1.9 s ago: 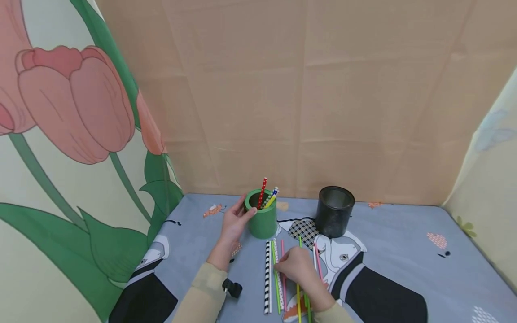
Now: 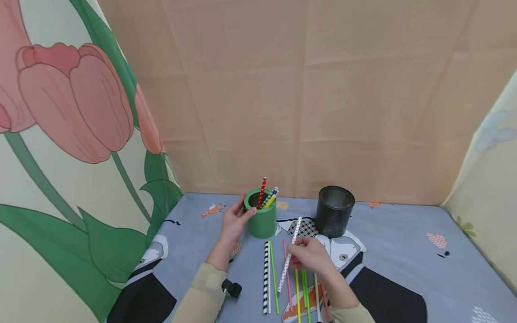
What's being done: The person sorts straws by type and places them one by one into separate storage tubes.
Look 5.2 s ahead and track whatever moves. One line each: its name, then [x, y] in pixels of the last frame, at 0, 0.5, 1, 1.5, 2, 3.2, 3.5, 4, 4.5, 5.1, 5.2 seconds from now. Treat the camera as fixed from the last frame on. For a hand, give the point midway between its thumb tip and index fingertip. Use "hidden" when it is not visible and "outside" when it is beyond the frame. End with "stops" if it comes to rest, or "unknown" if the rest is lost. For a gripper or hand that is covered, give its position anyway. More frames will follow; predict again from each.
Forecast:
white dotted paper straw: [289, 255] [294, 226] [293, 194] [286, 183] [276, 186] [268, 194] stops
right hand: [300, 247] [305, 218] [303, 190] [295, 180] [286, 183] [298, 193] [284, 225] [273, 255] [275, 259] [271, 263] [270, 264]

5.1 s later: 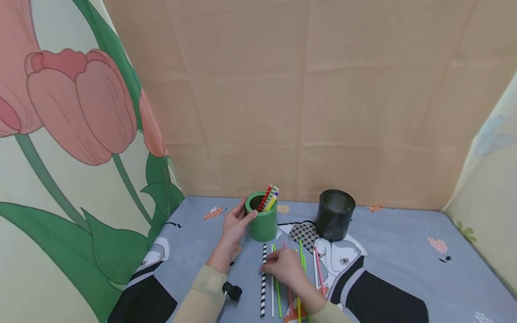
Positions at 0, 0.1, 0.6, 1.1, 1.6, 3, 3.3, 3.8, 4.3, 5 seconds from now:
black-and-white striped straw: [263, 280] [264, 280] [263, 280] [264, 280] [263, 280] [275, 245] [284, 197] [276, 189] [261, 205] [261, 205]
right hand: [272, 265] [271, 266] [271, 270] [271, 271] [273, 270] [282, 230] [295, 192] [287, 184] [295, 188] [347, 194]

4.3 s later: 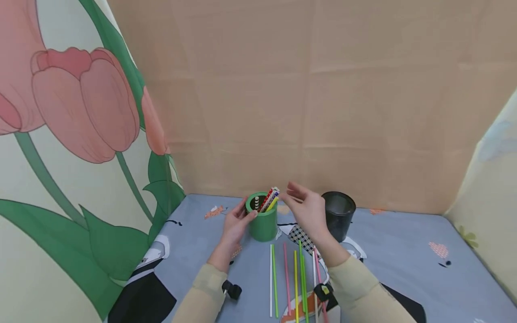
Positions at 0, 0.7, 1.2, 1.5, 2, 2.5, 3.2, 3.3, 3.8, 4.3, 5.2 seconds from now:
left hand: [261, 204] [252, 203] [263, 231] [273, 242] [277, 249] [280, 252] [279, 262] [280, 263] [280, 265] [278, 266] [275, 265]
right hand: [295, 189] [347, 196] [378, 200] [369, 199] [361, 196] stops

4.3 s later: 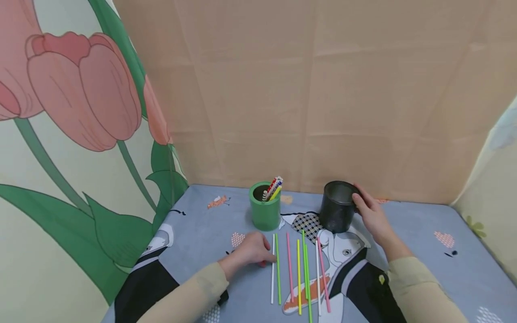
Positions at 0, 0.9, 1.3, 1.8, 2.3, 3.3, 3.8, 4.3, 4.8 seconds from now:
thin white plastic straw: [273, 268] [265, 265] [264, 262] [265, 258] [279, 246] [317, 172] [329, 173] [339, 176] [342, 185]
left hand: [281, 257] [279, 255] [277, 251] [279, 245] [293, 233] [325, 166] [339, 167] [348, 170] [348, 172]

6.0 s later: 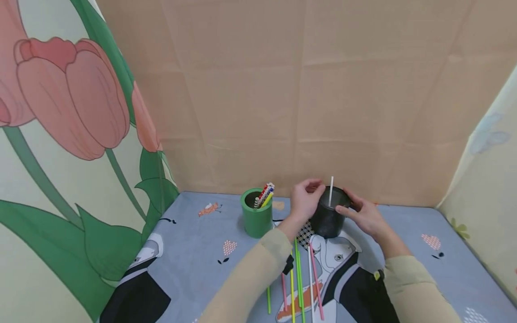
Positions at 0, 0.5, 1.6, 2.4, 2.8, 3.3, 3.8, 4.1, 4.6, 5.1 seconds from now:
thin green plastic straw: [269, 298] [269, 298] [269, 298] [269, 298] [264, 280] [263, 281] [262, 275] stops
left hand: [334, 183] [312, 204] [273, 251] [276, 256] stops

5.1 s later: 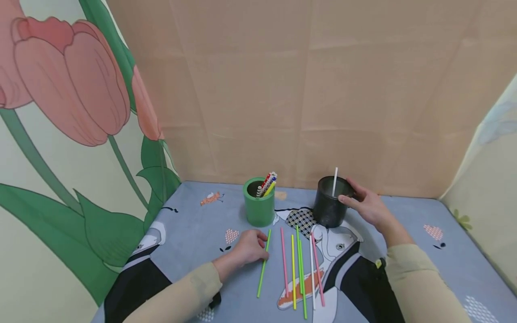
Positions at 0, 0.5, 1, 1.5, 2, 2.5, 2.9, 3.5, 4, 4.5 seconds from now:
thin green plastic straw: [264, 263] [262, 263] [261, 259] [261, 257] [261, 256] [262, 254] [264, 251] [275, 243] [292, 222] [303, 192]
left hand: [277, 250] [276, 250] [275, 248] [275, 247] [276, 247] [277, 246] [278, 242] [290, 232] [305, 212] [313, 185]

